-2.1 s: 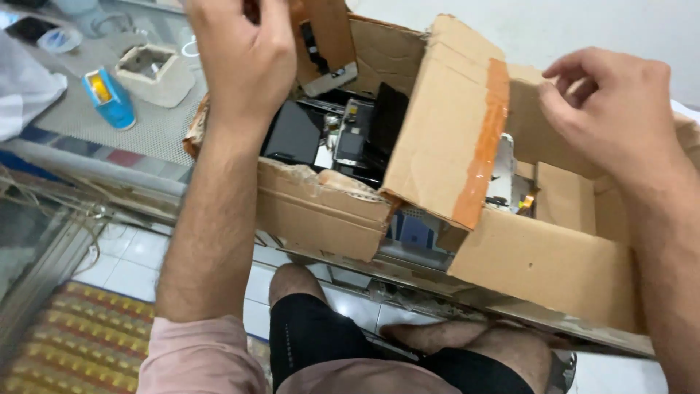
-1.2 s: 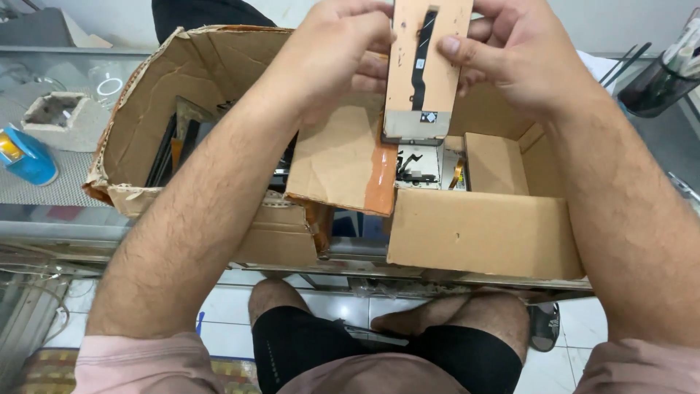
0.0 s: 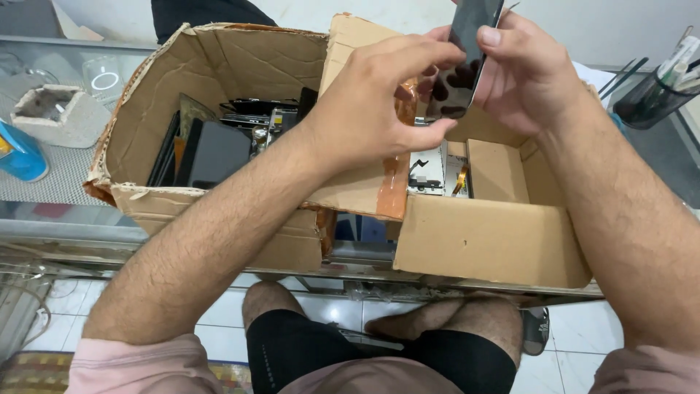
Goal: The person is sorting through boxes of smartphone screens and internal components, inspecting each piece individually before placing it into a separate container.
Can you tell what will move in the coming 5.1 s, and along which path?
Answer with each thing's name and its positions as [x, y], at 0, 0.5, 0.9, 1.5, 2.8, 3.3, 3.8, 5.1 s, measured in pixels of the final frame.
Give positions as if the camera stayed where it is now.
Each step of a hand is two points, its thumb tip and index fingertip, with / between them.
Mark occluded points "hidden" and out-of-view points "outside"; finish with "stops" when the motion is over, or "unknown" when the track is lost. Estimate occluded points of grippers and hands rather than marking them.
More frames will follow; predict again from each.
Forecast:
copper-backed phone screen: [468, 49] [473, 44] [474, 42] [503, 50] [452, 56] [458, 56] [439, 147] [420, 153]
tinted transparent glass screen panel: [459, 49] [452, 49] [418, 32] [307, 32] [325, 37] [318, 40] [318, 46] [410, 68]
left hand: [449, 122]/[463, 63] [428, 100]/[458, 48] [393, 60]/[407, 33] [283, 63]/[290, 31] [296, 75]/[312, 38] [296, 73]/[305, 39] [298, 75]/[306, 40] [348, 120]/[357, 70]
right hand: [481, 38]/[435, 36] [491, 28]/[435, 32] [510, 31]/[458, 19] [569, 56]/[452, 10] [455, 119]/[435, 20] [444, 88]/[462, 21] [412, 156]/[462, 175] [485, 5]/[486, 29]

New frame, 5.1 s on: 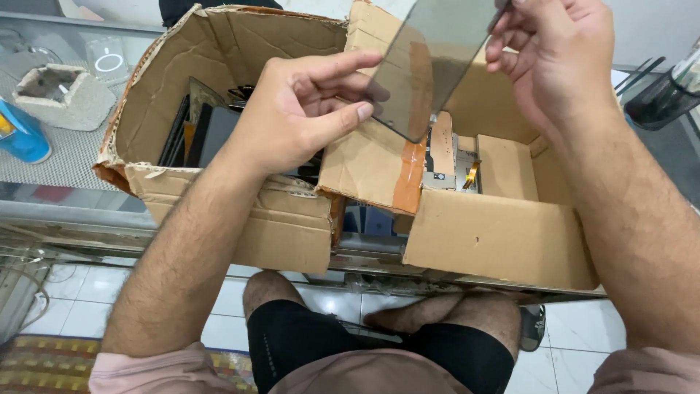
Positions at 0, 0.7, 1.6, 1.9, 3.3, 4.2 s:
tinted transparent glass screen panel: [432, 60] [445, 151] [456, 166] stops
black phone screen with yellow sticker: hidden hidden [292, 132] [294, 126] [463, 71] [478, 106]
left hand: [369, 111]/[381, 60] [286, 114]/[286, 117] [300, 99]/[271, 120] [290, 101]/[290, 111] unknown
right hand: outside/[511, 23] [464, 104]/[455, 117] [447, 127]/[461, 117] [449, 127]/[461, 121] [505, 45]/[491, 36] [480, 167]/[515, 120]

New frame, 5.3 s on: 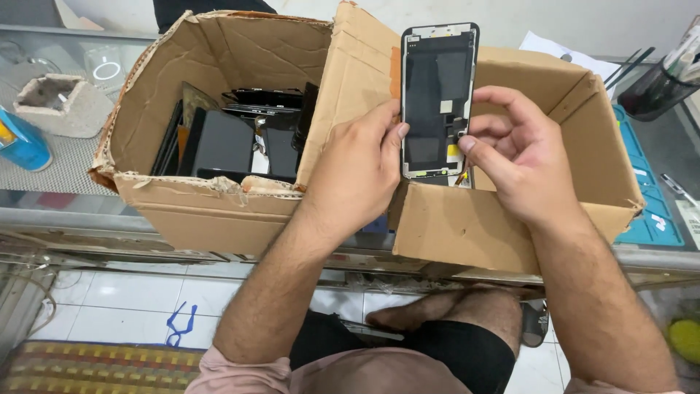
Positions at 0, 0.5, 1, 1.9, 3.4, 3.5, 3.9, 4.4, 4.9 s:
black phone screen with yellow sticker: [437, 101] [437, 104] [452, 82] [430, 38] [430, 38] [431, 38] [432, 39] [433, 37] [437, 35]
left hand: [400, 128]/[409, 130] [399, 132]/[412, 118] [412, 101]/[415, 110] [400, 52]/[400, 61] [389, 48]/[421, 43] [392, 48]/[412, 51] [391, 50]/[413, 23] stops
right hand: [464, 141]/[471, 101] [462, 142]/[469, 99] [469, 124]/[474, 75] [456, 73]/[463, 28] [457, 73]/[468, 15] [457, 74]/[468, 16] [468, 74]/[469, 19] stops

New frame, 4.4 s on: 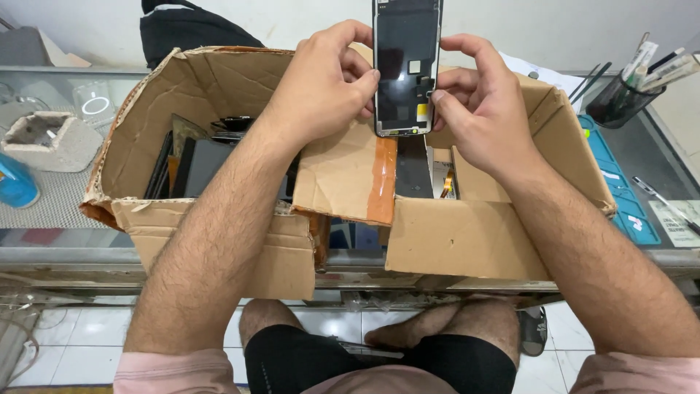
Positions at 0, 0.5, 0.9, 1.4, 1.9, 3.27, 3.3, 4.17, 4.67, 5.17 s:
black phone screen with yellow sticker: [406, 63] [410, 62] [410, 65] [430, 68] [471, 58] [407, 163] [408, 165] [409, 178] stops
black phone screen with silver plate and green dots: hidden hidden hidden hidden hidden hidden hidden hidden [195, 105] [431, 110]
left hand: [369, 77]/[382, 53] [372, 76]/[384, 54] [375, 75]/[386, 55] [401, 67]/[398, 54] [386, 50]/[386, 61] [336, 46]/[331, 59] [328, 45]/[324, 58] [230, 143]/[233, 131] [147, 74]/[182, 72] [370, 52]/[375, 48]
right hand: [439, 94]/[440, 47] [437, 92]/[440, 46] [441, 94]/[428, 48] [432, 104]/[422, 54] [545, 59]/[430, 53] [405, 149]/[440, 168] [406, 147]/[438, 163] [410, 172]/[429, 145] [418, 152]/[425, 133] [443, 80]/[400, 80]

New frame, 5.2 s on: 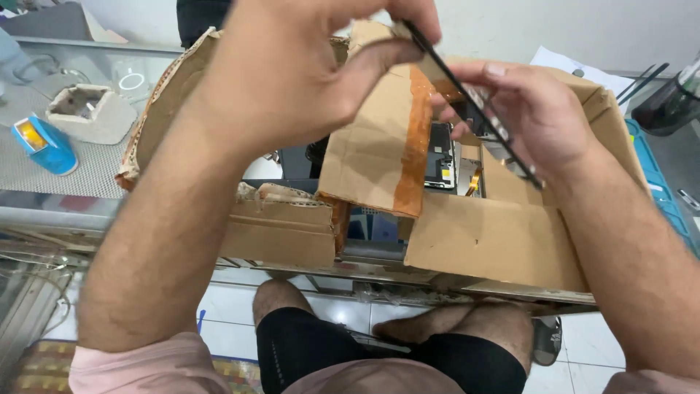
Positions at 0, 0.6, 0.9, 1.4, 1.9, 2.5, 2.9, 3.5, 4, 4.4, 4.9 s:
black phone screen with silver plate and green dots: [472, 104] [458, 97] [459, 82] [454, 86] [449, 80] [449, 80] [447, 79] [455, 78] [448, 69] [448, 67] [481, 75]
left hand: [418, 39]/[424, 35] [391, 74]/[409, 57] [412, 83]/[417, 106] [421, 94]/[422, 112] [418, 87]/[419, 106] [417, 88]/[418, 105] [415, 91]/[419, 98] [419, 88]/[417, 96] [421, 81]/[424, 83] [417, 79]/[423, 79] [434, 77]/[446, 67]
right hand: [487, 73]/[439, 71] [485, 86]/[488, 73] [485, 76]/[484, 63] [480, 78]/[475, 56] [475, 94]/[463, 69] [474, 93]/[457, 68] [473, 93]/[459, 69] [481, 93]/[472, 68] [465, 102]/[473, 40] [469, 98]/[472, 34] [465, 103]/[446, 56]

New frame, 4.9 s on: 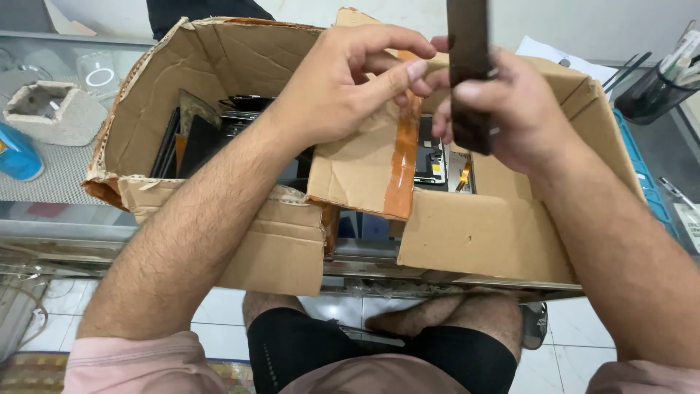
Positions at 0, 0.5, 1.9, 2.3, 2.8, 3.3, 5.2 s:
black phone screen with silver plate and green dots: [470, 66] [560, 63] [436, 152] [432, 158] stops
plain black phone screen: hidden hidden hidden hidden [280, 153] [280, 153] [427, 68]
left hand: [423, 69]/[435, 58] [411, 82]/[411, 93] [372, 70]/[374, 78] [256, 101]/[255, 99] [262, 118]/[256, 122] [284, 141]/[272, 134] outside/[341, 32]
right hand: [456, 96]/[434, 46] [637, 62]/[483, 58] [425, 139]/[449, 166] [429, 129]/[464, 105] [436, 140]/[452, 102] [431, 145]/[451, 112] [469, 71]/[476, 70]

